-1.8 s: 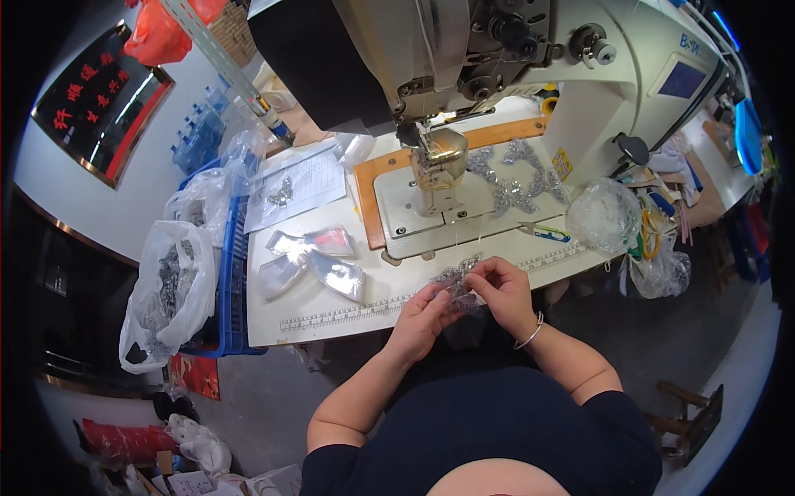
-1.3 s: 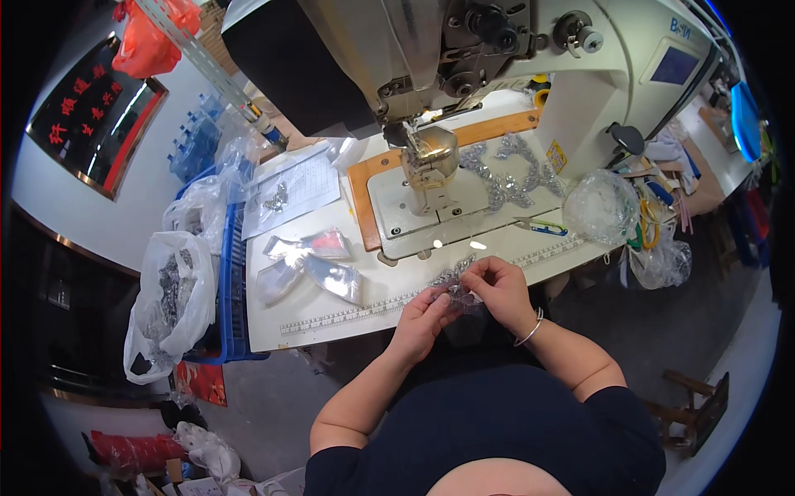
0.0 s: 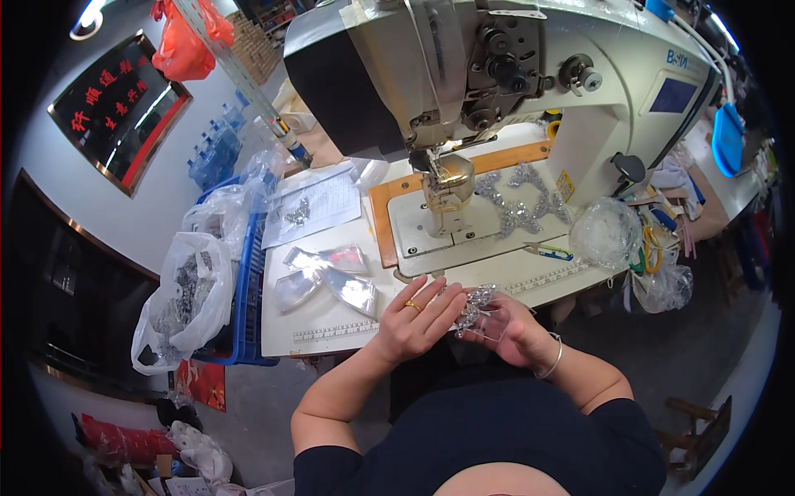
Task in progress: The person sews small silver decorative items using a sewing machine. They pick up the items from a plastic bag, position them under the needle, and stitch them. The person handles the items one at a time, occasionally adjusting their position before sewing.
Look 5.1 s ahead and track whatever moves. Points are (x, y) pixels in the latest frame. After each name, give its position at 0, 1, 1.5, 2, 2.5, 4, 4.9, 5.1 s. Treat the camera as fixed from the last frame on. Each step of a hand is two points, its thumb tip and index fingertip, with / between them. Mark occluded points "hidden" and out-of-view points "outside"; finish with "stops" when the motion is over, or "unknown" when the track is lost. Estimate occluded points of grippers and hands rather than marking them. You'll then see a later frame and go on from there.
silver rhinestone butterfly on clear plastic strap: (472, 306) (473, 313) (467, 306) (458, 300) (456, 302) (444, 302) (445, 280) (445, 283)
left hand: (448, 312)/(459, 296) (443, 337)/(456, 298) (454, 314)/(447, 302) (446, 310)/(438, 298) (448, 313)/(439, 296) (450, 302)/(452, 295) (437, 290)/(435, 282) (436, 292)/(433, 285)
right hand: (512, 322)/(466, 295) (486, 315)/(478, 302) (476, 310)/(468, 296) (467, 305)/(460, 292) (464, 307)/(459, 294) (486, 304)/(467, 303) (466, 281)/(464, 257) (466, 290)/(467, 272)

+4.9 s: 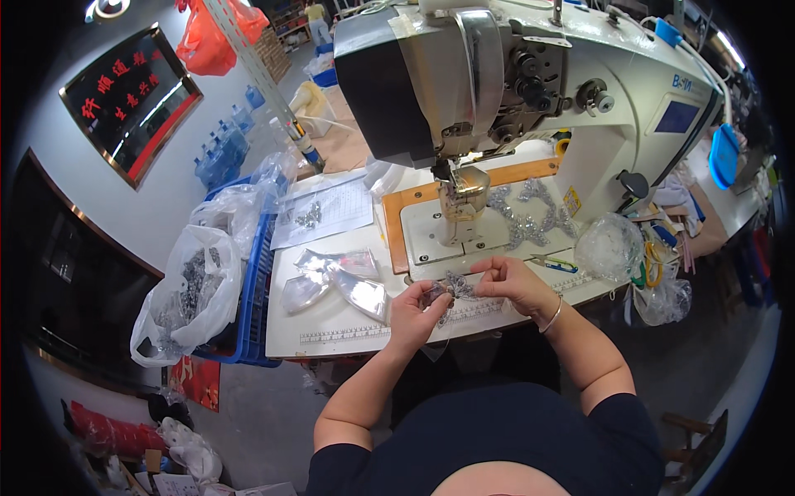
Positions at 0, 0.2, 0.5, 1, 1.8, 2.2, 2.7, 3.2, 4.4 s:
silver rhinestone butterfly on clear plastic strap: (455, 288) (455, 291) (454, 290) (453, 284) (451, 290) (454, 293) (460, 297) (450, 257) (459, 197)
left hand: (447, 297)/(444, 289) (446, 298)/(442, 292) (447, 297)/(443, 290) (448, 292)/(443, 286) (452, 295)/(445, 289) (457, 299)/(450, 290) (467, 316)/(466, 285) (457, 269)/(448, 255) (444, 191)/(447, 193)
right hand: (476, 288)/(473, 266) (475, 297)/(476, 280) (466, 304)/(470, 288) (466, 293)/(471, 282) (463, 300)/(463, 287) (464, 299)/(469, 291) (473, 299)/(473, 293) (466, 258)/(463, 253) (467, 187)/(481, 184)

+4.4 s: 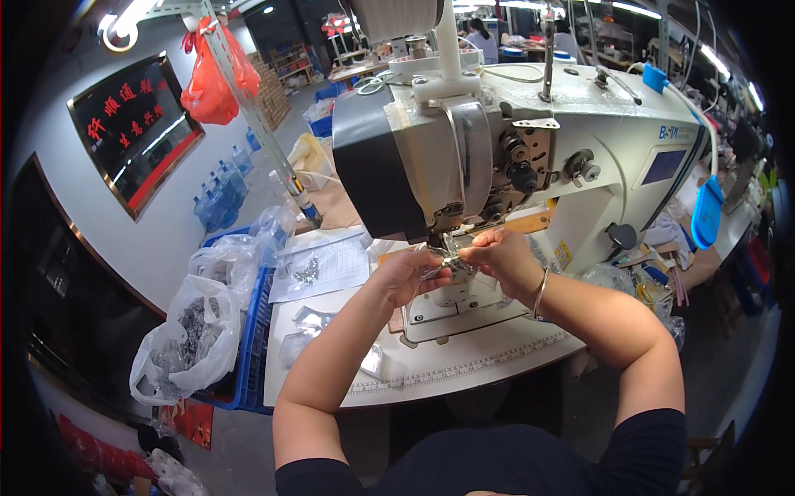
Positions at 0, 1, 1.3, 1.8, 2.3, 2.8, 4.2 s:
silver rhinestone butterfly on clear plastic strap: (453, 262) (454, 256) (452, 255) (453, 257) (452, 257) (450, 253) (449, 372)
left hand: (439, 256)/(442, 257) (436, 252)/(440, 250) (432, 250)/(437, 249) (433, 251)/(438, 249) (432, 252)/(437, 245) (432, 248)/(438, 249) (432, 385)/(436, 387)
right hand: (462, 252)/(474, 248) (463, 247)/(466, 253) (464, 248)/(471, 258) (465, 244)/(477, 258) (462, 246)/(474, 260) (463, 241)/(477, 257) (536, 330)/(535, 314)

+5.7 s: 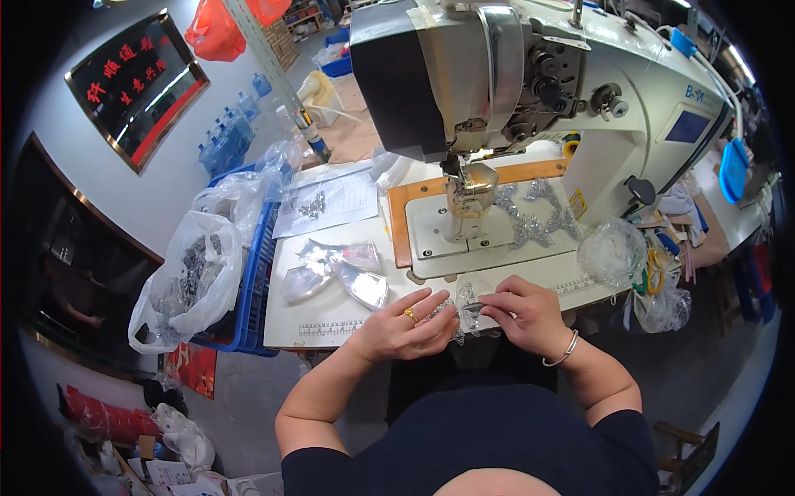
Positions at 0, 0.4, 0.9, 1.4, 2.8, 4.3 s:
silver rhinestone butterfly on clear plastic strap: (463, 312) (453, 291) (462, 309) (464, 308) (438, 292) (449, 308)
green and blue thread snips: (493, 308) (540, 266) (551, 264) stops
left hand: (444, 324)/(452, 322) (439, 309)/(441, 276) (452, 327)/(458, 298) (452, 315)/(452, 301) (422, 298)/(423, 273) (440, 311)/(438, 287)
right hand: (488, 312)/(487, 299) (535, 268)/(538, 257) (480, 314)/(470, 303) (482, 316)/(474, 304) (506, 268)/(494, 251) (462, 312)/(469, 305)

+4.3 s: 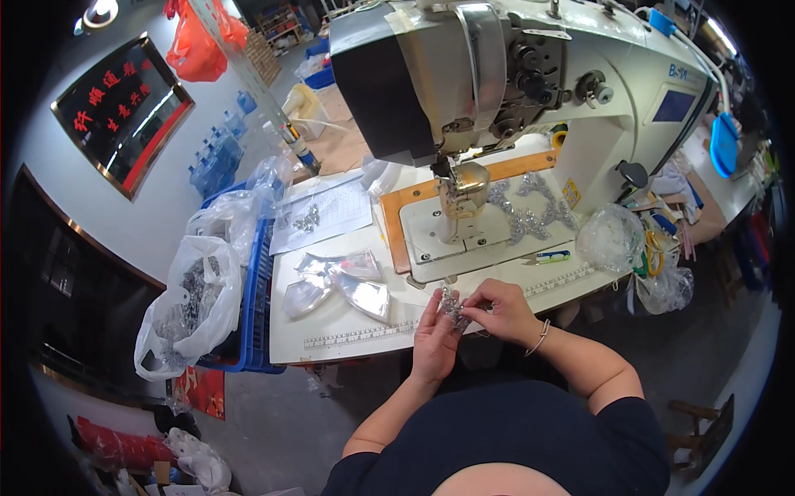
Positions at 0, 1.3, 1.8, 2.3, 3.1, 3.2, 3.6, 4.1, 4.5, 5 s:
silver rhinestone butterfly on clear plastic strap: (452, 310) (462, 308) (464, 308) (460, 305) (458, 312) (454, 298) (460, 292) (461, 278) (470, 298) (464, 293)
left hand: (444, 314)/(440, 289) (446, 314)/(440, 294) (451, 316)/(442, 294) (455, 312)/(439, 290) (453, 316)/(452, 283) (448, 308)/(442, 278) (456, 308)/(454, 291) (471, 322)/(466, 292) (467, 311)/(460, 289) (466, 303)/(461, 298)
right hand: (466, 312)/(472, 305) (474, 315)/(468, 296) (475, 310)/(473, 300) (473, 308)/(471, 297) (481, 294)/(500, 234) (484, 305)/(498, 267) (452, 319)/(453, 301) (470, 299)/(471, 288) (480, 306)/(477, 299) (481, 300)/(478, 286)

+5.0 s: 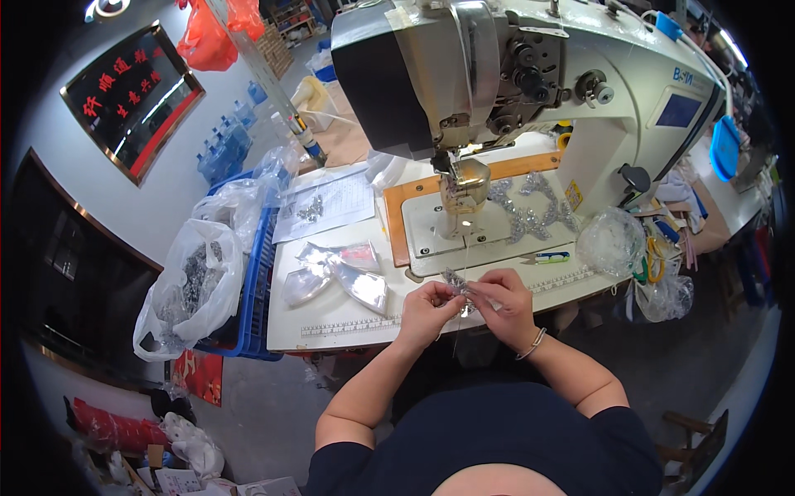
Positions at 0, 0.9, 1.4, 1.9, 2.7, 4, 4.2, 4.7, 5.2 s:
silver rhinestone butterfly on clear plastic strap: (460, 289) (477, 282) (464, 211) (456, 195) stops
left hand: (461, 299)/(457, 294) (472, 293)/(469, 269) (452, 200)/(452, 194) (443, 188)/(451, 175) (441, 181)/(446, 166) (437, 175)/(447, 153) (432, 177)/(440, 158) (439, 171)/(446, 156) (440, 170)/(445, 155)
right hand: (476, 297)/(474, 282) (489, 270)/(488, 263) (479, 204)/(476, 201) (470, 189)/(467, 187) (465, 185)/(472, 185) (472, 182)/(476, 182) stops

